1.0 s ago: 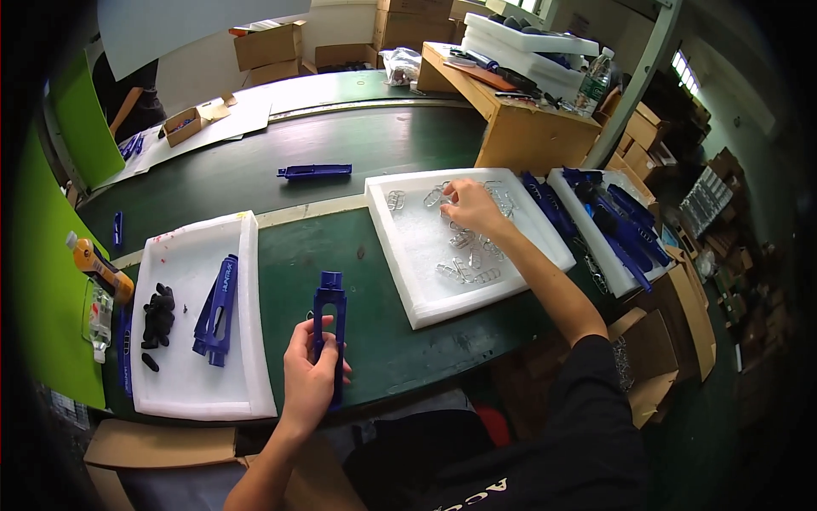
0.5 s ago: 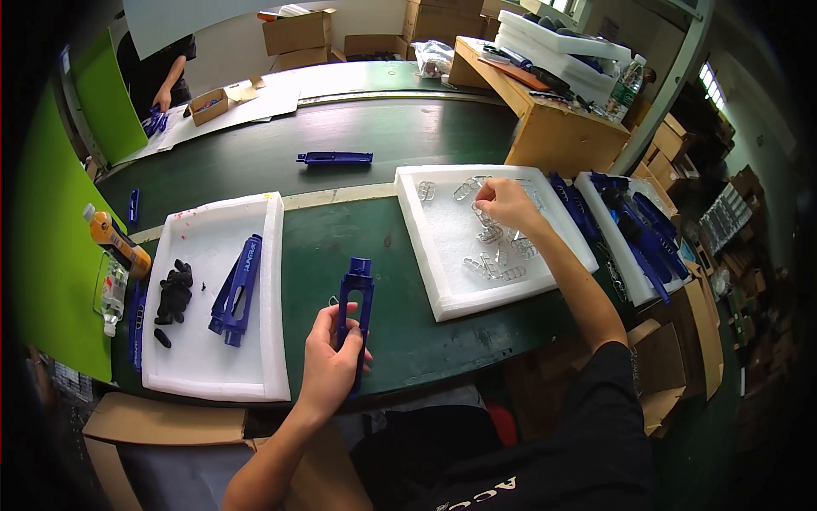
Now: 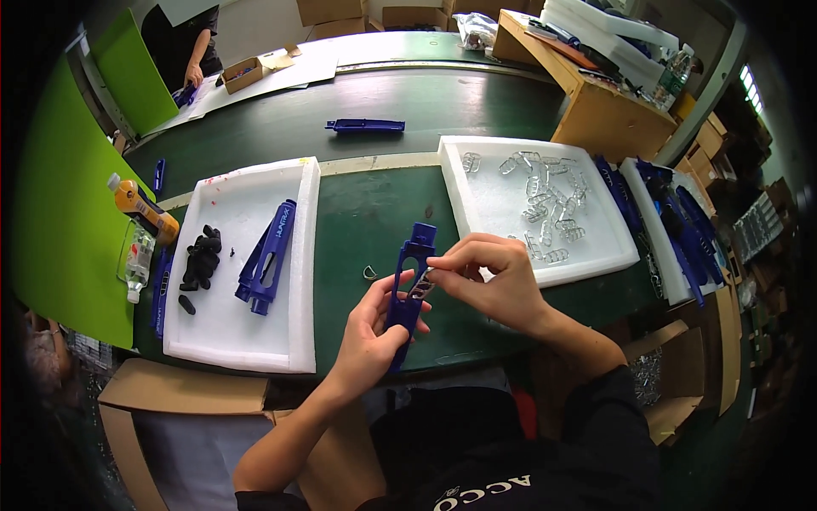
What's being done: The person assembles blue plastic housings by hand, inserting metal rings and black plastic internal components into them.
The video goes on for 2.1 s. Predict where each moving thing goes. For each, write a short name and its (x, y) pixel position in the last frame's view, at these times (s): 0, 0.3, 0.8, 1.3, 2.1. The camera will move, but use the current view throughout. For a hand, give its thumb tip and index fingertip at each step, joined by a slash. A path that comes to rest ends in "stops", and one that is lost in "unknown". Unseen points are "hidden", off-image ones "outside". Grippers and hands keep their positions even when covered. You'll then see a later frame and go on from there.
left hand: (404, 327)/(412, 274) (412, 305)/(416, 294) (406, 309)/(411, 301) (412, 315)/(416, 295) (412, 314)/(413, 290)
right hand: (438, 275)/(435, 264) (421, 283)/(419, 270) (416, 282)/(396, 277) (431, 288)/(406, 295) (428, 282)/(403, 288)

